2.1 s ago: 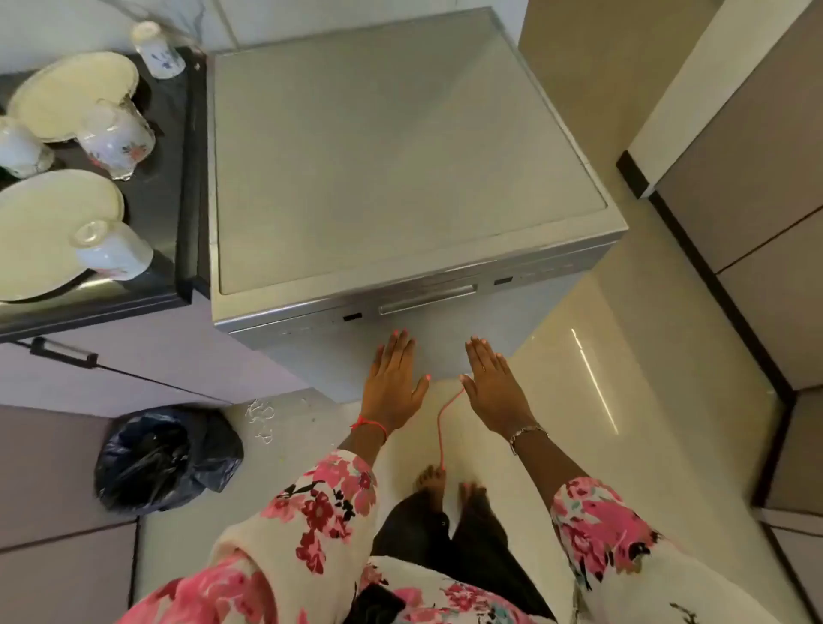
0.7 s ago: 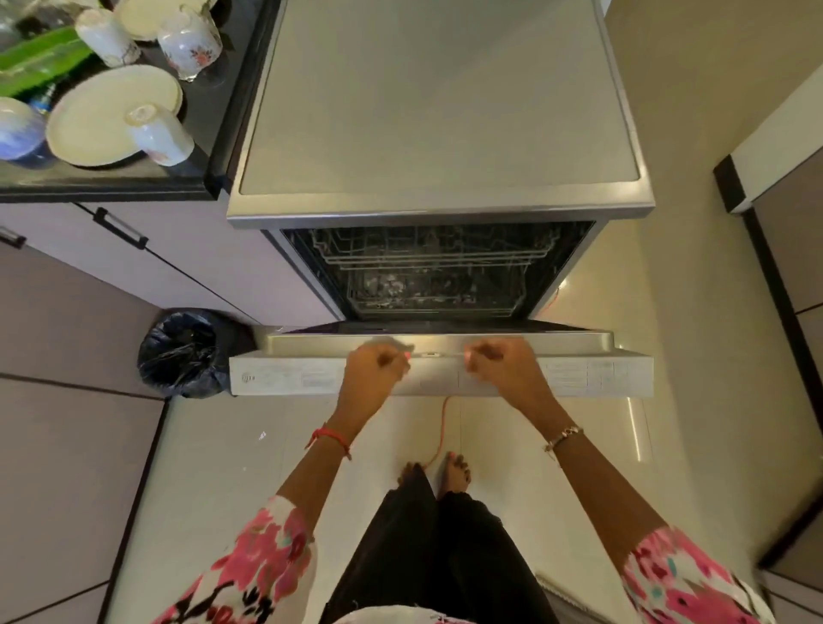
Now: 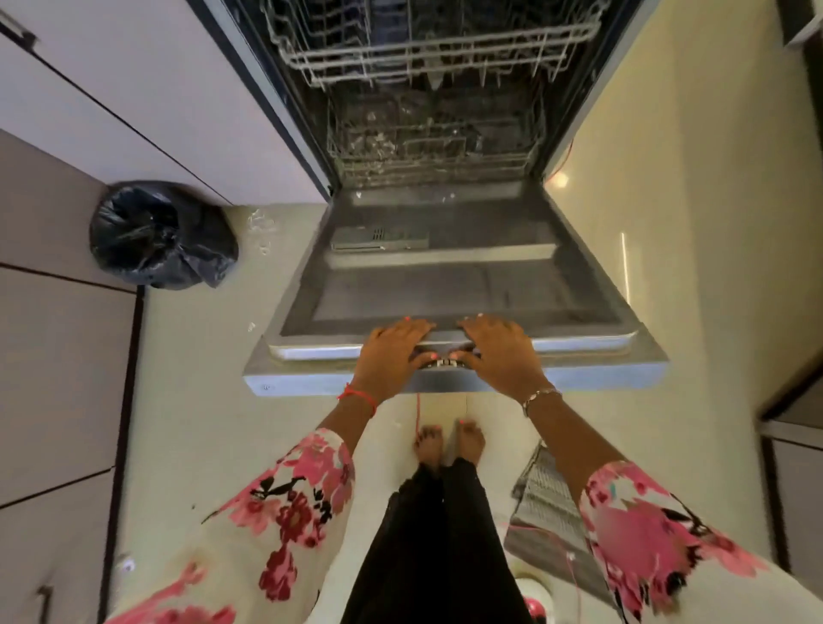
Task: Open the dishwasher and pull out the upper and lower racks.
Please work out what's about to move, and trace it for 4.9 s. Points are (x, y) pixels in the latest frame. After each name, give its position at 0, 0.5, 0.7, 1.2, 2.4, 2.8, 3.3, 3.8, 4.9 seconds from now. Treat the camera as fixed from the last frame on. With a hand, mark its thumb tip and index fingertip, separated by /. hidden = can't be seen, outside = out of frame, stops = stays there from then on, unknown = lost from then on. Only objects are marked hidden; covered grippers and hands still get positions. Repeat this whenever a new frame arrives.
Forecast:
silver dishwasher door: (450, 277) (443, 303) stops
lower wire dish rack: (435, 144) hidden hidden hidden (437, 135) (439, 137) (438, 179) (441, 253) (443, 278)
upper wire dish rack: (435, 36) (435, 36) (435, 36) (435, 36) (435, 36) (435, 36) hidden hidden (434, 66)
left hand: (433, 352)/(431, 320) (431, 425)/(434, 401) (428, 424)/(433, 401) (432, 422)/(434, 401) (414, 168)/(408, 157) (409, 173)/(414, 168) (408, 271)/(411, 266) (410, 362)/(414, 357) (411, 65)/(400, 36)
right hand: (452, 348)/(461, 320) (463, 435)/(458, 397) (461, 427)/(456, 396) (460, 428)/(454, 398) (465, 158)/(465, 154) (461, 165)/(456, 168) (466, 266)/(462, 268) (471, 358)/(468, 363) (469, 51)/(472, 36)

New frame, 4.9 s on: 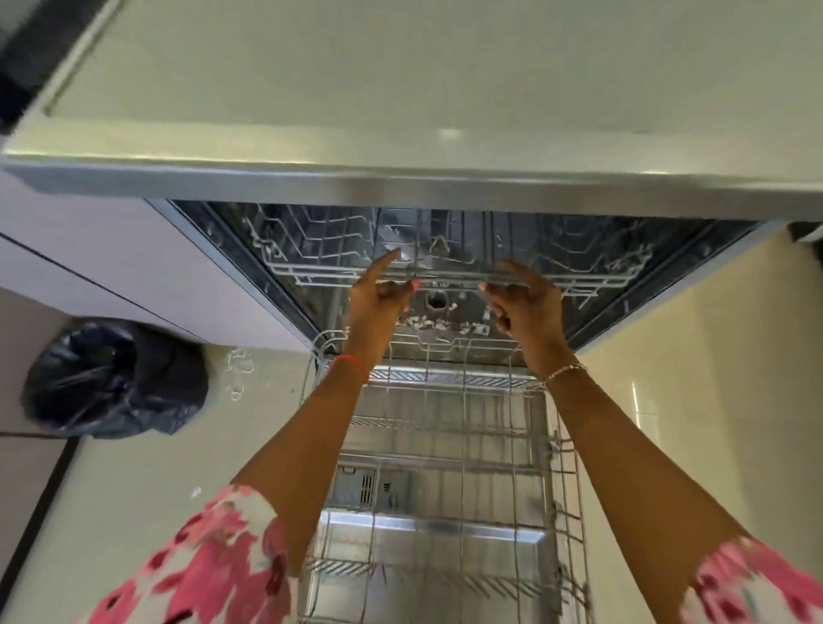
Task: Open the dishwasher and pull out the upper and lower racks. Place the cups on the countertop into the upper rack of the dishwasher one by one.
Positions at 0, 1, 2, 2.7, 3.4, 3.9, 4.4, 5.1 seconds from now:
upper wire dish rack: (444, 251) (437, 345) (441, 445) (479, 411) stops
left hand: (413, 288)/(403, 257) (366, 559)/(386, 537) outside outside outside outside outside outside
right hand: (484, 284)/(489, 266) (487, 565)/(476, 548) outside outside outside outside outside outside

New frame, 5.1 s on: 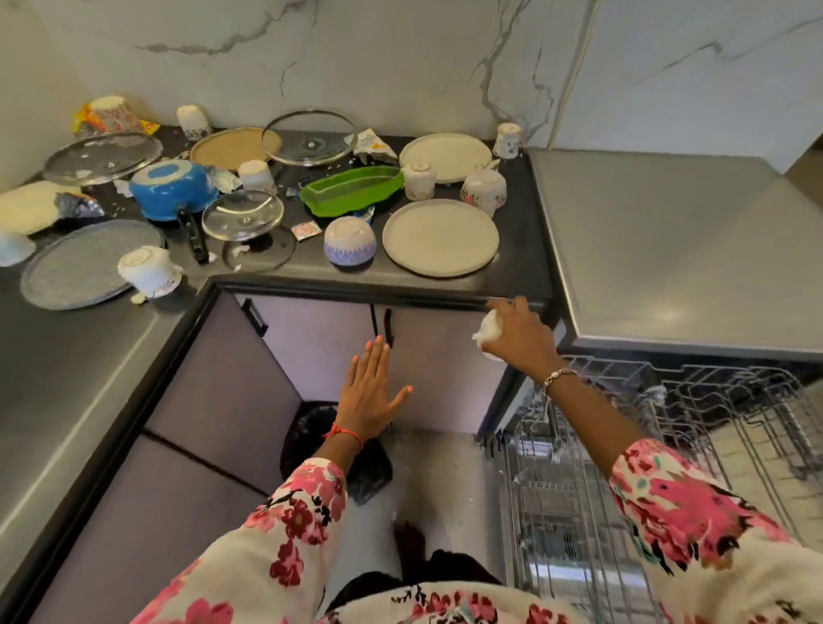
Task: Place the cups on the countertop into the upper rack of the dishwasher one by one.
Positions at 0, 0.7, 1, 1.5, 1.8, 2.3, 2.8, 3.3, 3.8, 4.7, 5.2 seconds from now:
small white cup: (491, 335) outside outside (733, 622) (697, 610) (688, 613) (678, 612) (682, 617) (691, 617) stops
left hand: (410, 386)/(383, 343) outside outside outside outside outside outside outside outside (193, 441)/(171, 408) (124, 321)/(108, 308)
right hand: (479, 344)/(490, 307) outside outside outside/(724, 592) outside/(689, 582) outside/(677, 595) outside/(662, 585) outside/(667, 584) outside/(676, 576) (296, 385)/(297, 348) (165, 280)/(146, 246)

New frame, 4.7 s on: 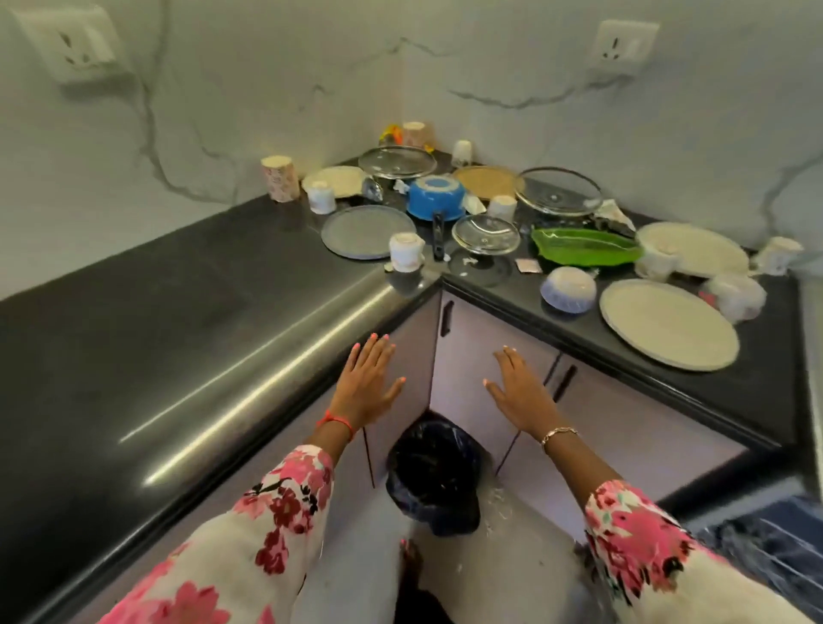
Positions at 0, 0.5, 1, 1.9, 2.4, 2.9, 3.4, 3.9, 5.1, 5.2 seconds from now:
small white cup: (406, 251) (406, 251) (401, 249) (546, 518) outside outside outside outside outside outside
left hand: (404, 378)/(390, 348) (382, 273)/(368, 260) (382, 273)/(369, 257) (499, 518)/(487, 476) outside outside outside outside outside/(594, 606) (564, 603)/(550, 548)
right hand: (487, 378)/(497, 349) (416, 256)/(414, 228) (403, 260)/(387, 236) (525, 536)/(550, 487) outside outside outside outside outside (639, 600)/(646, 567)

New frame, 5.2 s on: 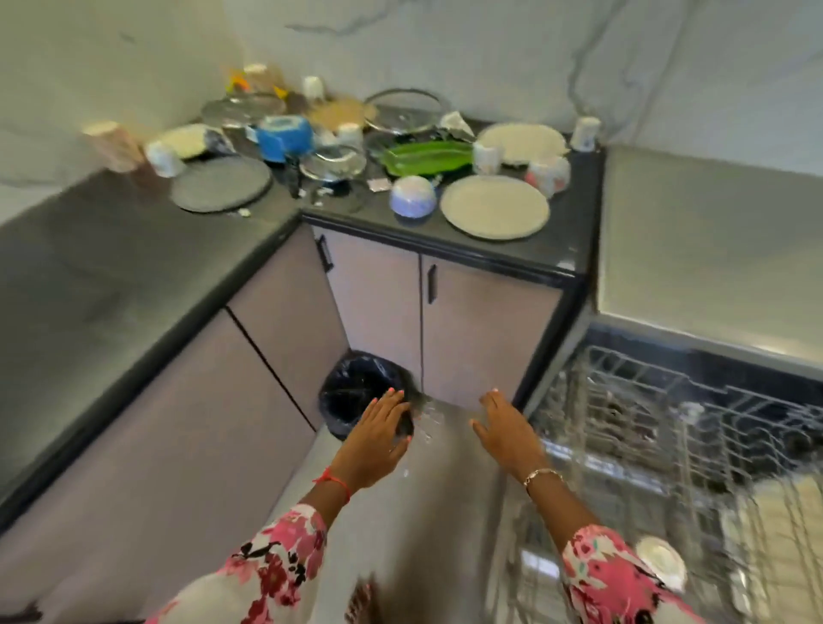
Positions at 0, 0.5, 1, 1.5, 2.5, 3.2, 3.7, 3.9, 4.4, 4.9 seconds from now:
small white cup: (350, 136) (350, 136) (350, 136) (341, 135) (330, 154) (457, 466) (651, 531) (675, 513) (651, 497) (641, 499)
left hand: (412, 435)/(408, 404) (266, 288)/(266, 272) (279, 197)/(270, 179) (284, 188)/(277, 178) (292, 217)/(279, 199) (410, 479)/(401, 432) (602, 522)/(574, 474) (618, 505)/(587, 463) (590, 486)/(585, 453) (587, 485)/(582, 454)
right hand: (474, 417)/(483, 395) (340, 277)/(349, 262) (329, 133)/(338, 125) (329, 137)/(341, 115) (325, 167)/(330, 136) (445, 485)/(458, 442) (644, 548)/(654, 505) (673, 529)/(679, 493) (646, 513)/(647, 478) (644, 517)/(636, 481)

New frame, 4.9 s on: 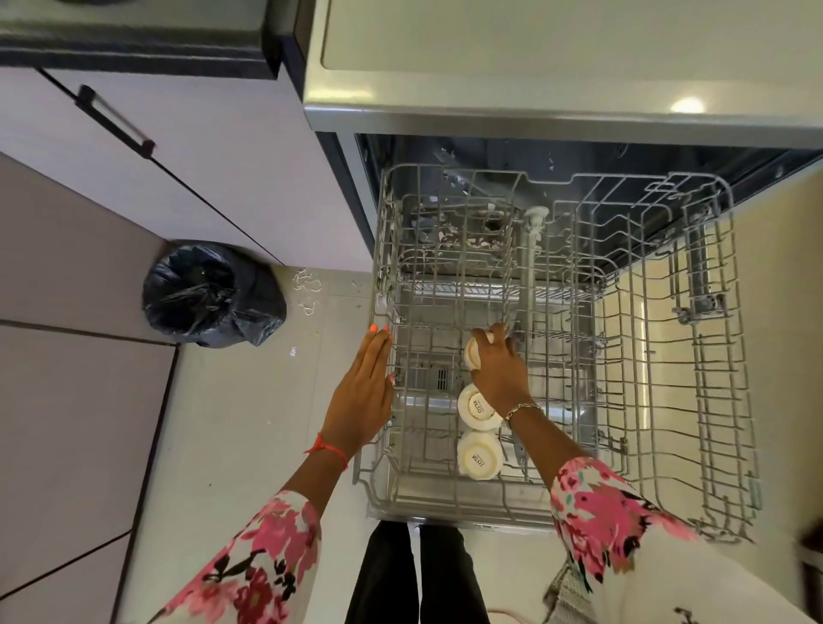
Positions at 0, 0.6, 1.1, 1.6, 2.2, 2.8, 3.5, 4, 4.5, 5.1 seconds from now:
small white cup: (478, 352) (477, 358) (478, 360) (469, 370) stops
small white cup: outside outside outside outside outside outside outside outside outside (362, 429)
left hand: (390, 372)/(387, 333) (392, 372)/(387, 335) (391, 375)/(386, 335) (375, 379)/(368, 335) (41, 248)/(65, 200) outside outside outside (28, 112)/(13, 69) (259, 473)/(262, 406)
right hand: (480, 372)/(474, 333) (474, 378)/(475, 338) (471, 375)/(479, 332) (444, 360)/(468, 323) (164, 205)/(184, 173) outside outside outside outside (337, 459)/(365, 392)

